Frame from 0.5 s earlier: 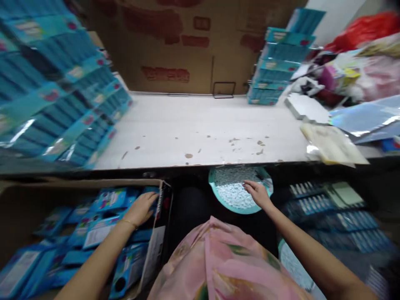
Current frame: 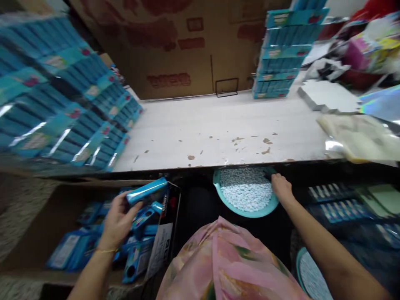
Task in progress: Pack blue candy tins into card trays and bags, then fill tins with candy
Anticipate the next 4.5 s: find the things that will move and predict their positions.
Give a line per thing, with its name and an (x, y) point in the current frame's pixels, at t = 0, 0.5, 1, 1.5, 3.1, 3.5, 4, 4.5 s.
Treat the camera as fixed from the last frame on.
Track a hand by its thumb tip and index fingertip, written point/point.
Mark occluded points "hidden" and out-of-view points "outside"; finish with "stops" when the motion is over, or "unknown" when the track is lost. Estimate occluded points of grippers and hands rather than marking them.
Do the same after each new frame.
metal scoop: hidden (269, 181) (273, 192) (258, 186) (249, 176) (249, 183) (249, 176) (246, 174)
blue candy tin: (147, 191) (218, 189) (220, 205) (217, 206) (235, 179) (222, 176) (227, 175) (236, 177)
left hand: (140, 205)/(132, 194) (217, 194)/(218, 181) (219, 197)/(221, 195) (210, 213)/(217, 203) (236, 183)/(237, 175) (224, 178)/(219, 172) (228, 179)/(226, 172) (234, 182)/(235, 174)
right hand: (274, 179)/(272, 179) (285, 187)/(281, 186) (289, 194)/(286, 196) (265, 188)/(259, 185) (267, 175)/(261, 176) (256, 188)/(251, 186) (266, 179)/(260, 178) (264, 176)/(258, 178)

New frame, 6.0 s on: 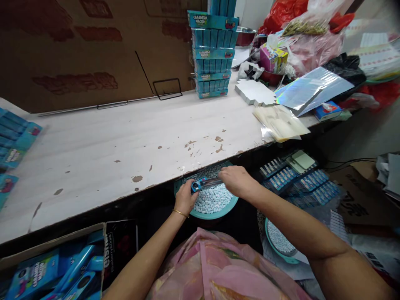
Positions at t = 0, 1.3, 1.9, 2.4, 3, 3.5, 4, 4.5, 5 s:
metal scoop: (211, 181) (204, 183) (191, 172) (216, 120) (212, 191) (223, 188) (209, 183) (210, 184) (228, 184)
blue candy tin: (199, 185) (196, 186) (201, 181) (217, 131) stops
blue candy tin: hidden hidden hidden (90, 261) (122, 235) (175, 274) (184, 199) (196, 187) (188, 187)
left hand: (197, 190)/(196, 182) (195, 192)/(194, 183) (200, 190)/(197, 176) (87, 257)/(80, 253) (103, 241)/(113, 227) (168, 286)/(191, 247) (183, 206)/(181, 194) (199, 192)/(198, 183) (188, 192)/(184, 184)
right hand: (227, 178)/(224, 181) (215, 181)/(214, 184) (209, 184)/(202, 170) (217, 127)/(221, 124) (223, 192)/(220, 189) (227, 188)/(225, 188) (221, 186)/(216, 182) (223, 182)/(219, 180) (234, 184)/(231, 183)

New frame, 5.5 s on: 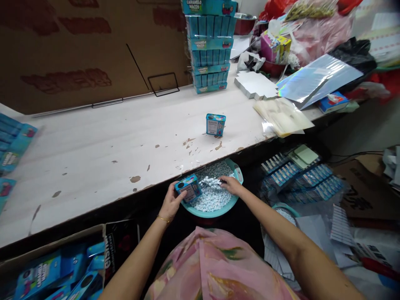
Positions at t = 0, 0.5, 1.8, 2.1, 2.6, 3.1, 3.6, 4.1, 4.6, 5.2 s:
metal scoop: (212, 182) (207, 181) (213, 180) (209, 181) (208, 181) (212, 185) (215, 179) (209, 181) (231, 177) (241, 173)
blue candy tin: (188, 187) (193, 185) (186, 188) (194, 186) (196, 185) (197, 184) (192, 185) (197, 186) (200, 164) (214, 133)
left hand: (186, 190)/(181, 183) (195, 190)/(195, 180) (186, 191)/(182, 183) (197, 191)/(195, 181) (197, 191)/(197, 181) (195, 186)/(191, 180) (190, 191)/(187, 182) (195, 191)/(195, 181) (196, 169)/(195, 156) (167, 159)/(160, 147)
right hand: (221, 186)/(217, 181) (220, 182)/(216, 176) (225, 183)/(221, 178) (224, 182)/(219, 177) (223, 179)/(221, 178) (215, 189)/(212, 186) (226, 183)/(222, 178) (220, 182)/(218, 181) (242, 182)/(237, 176) (249, 181)/(246, 176)

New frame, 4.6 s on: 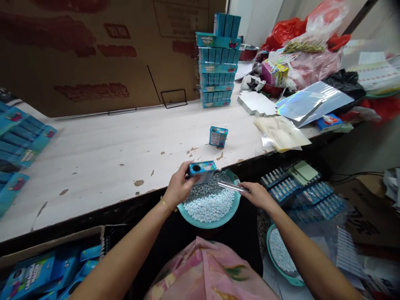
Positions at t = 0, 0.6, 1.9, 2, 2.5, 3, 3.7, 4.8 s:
metal scoop: (231, 187) (240, 184) (232, 193) (227, 194) (209, 193) (212, 191) (218, 188) (209, 192)
blue candy tin: (202, 172) (216, 144) stops
blue candy tin: hidden hidden (160, 258) (160, 257) (175, 206) (196, 195) stops
left hand: (198, 176)/(197, 164) (171, 165)/(166, 154) (149, 281)/(165, 254) (142, 284)/(162, 255) (173, 212)/(171, 201) (201, 199)/(199, 189) (198, 198)/(194, 190) (200, 198)/(197, 189)
right hand: (240, 192)/(236, 187) (247, 193)/(245, 187) (240, 196)/(237, 193) (235, 197)/(231, 195) (218, 197)/(215, 191) (224, 195)/(219, 188) (232, 190)/(229, 187) (222, 193)/(219, 189)

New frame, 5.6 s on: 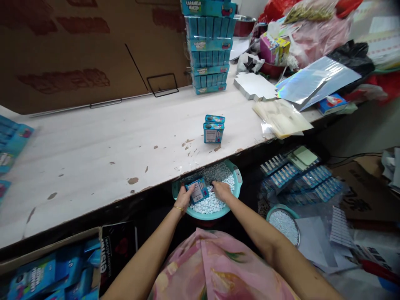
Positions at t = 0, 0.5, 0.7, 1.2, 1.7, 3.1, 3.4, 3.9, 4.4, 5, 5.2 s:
metal scoop: (212, 184) (214, 182) (209, 184) (209, 183) (213, 186) (215, 184) (216, 185) (221, 183) (207, 189) (204, 191) (219, 179)
blue candy tin: (198, 191) (191, 189) (194, 189) (196, 187) (199, 188) (197, 191) (198, 191) (194, 191) (179, 189) (194, 192) (189, 192)
left hand: (193, 185)/(191, 181) (191, 194)/(186, 186) (199, 193)/(196, 184) (199, 193)/(196, 184) (196, 187)/(193, 182) (197, 197)/(194, 188) (196, 198)/(194, 189) (194, 198)/(190, 188) (182, 194)/(175, 188) (193, 198)/(191, 187) (190, 198)/(184, 190)
right hand: (215, 190)/(213, 187) (224, 187)/(220, 181) (223, 186)/(219, 182) (223, 183)/(221, 181) (213, 191)/(211, 187) (228, 186)/(225, 184) (230, 186)/(227, 186) (233, 187)/(228, 182) (218, 193)/(213, 188) (216, 193)/(215, 190) (231, 185)/(226, 179)

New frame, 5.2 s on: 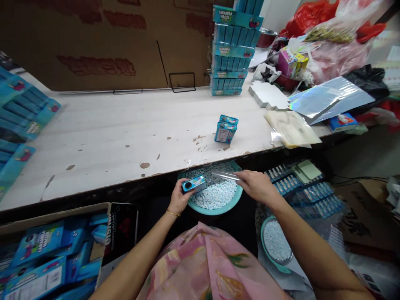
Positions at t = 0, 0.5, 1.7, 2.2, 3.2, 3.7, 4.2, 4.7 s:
metal scoop: (226, 176) (214, 189) (240, 177) (237, 178) (213, 191) (221, 191) (217, 189) (212, 182)
blue candy tin: (194, 184) (186, 182) (225, 139) (221, 120) stops
blue candy tin: hidden hidden hidden hidden hidden (97, 266) (158, 241) (173, 199)
left hand: (195, 190)/(190, 181) (189, 186)/(182, 180) (225, 143)/(223, 125) (222, 126)/(225, 108) (65, 295)/(60, 283) (82, 293)/(77, 265) (161, 256)/(160, 232) (176, 206)/(173, 195)
right hand: (237, 183)/(232, 177) (223, 192)/(219, 187) (252, 186)/(246, 178) (247, 186)/(241, 179) (219, 198)/(219, 192) (227, 196)/(225, 191) (226, 190)/(220, 189) (218, 185)/(214, 181)

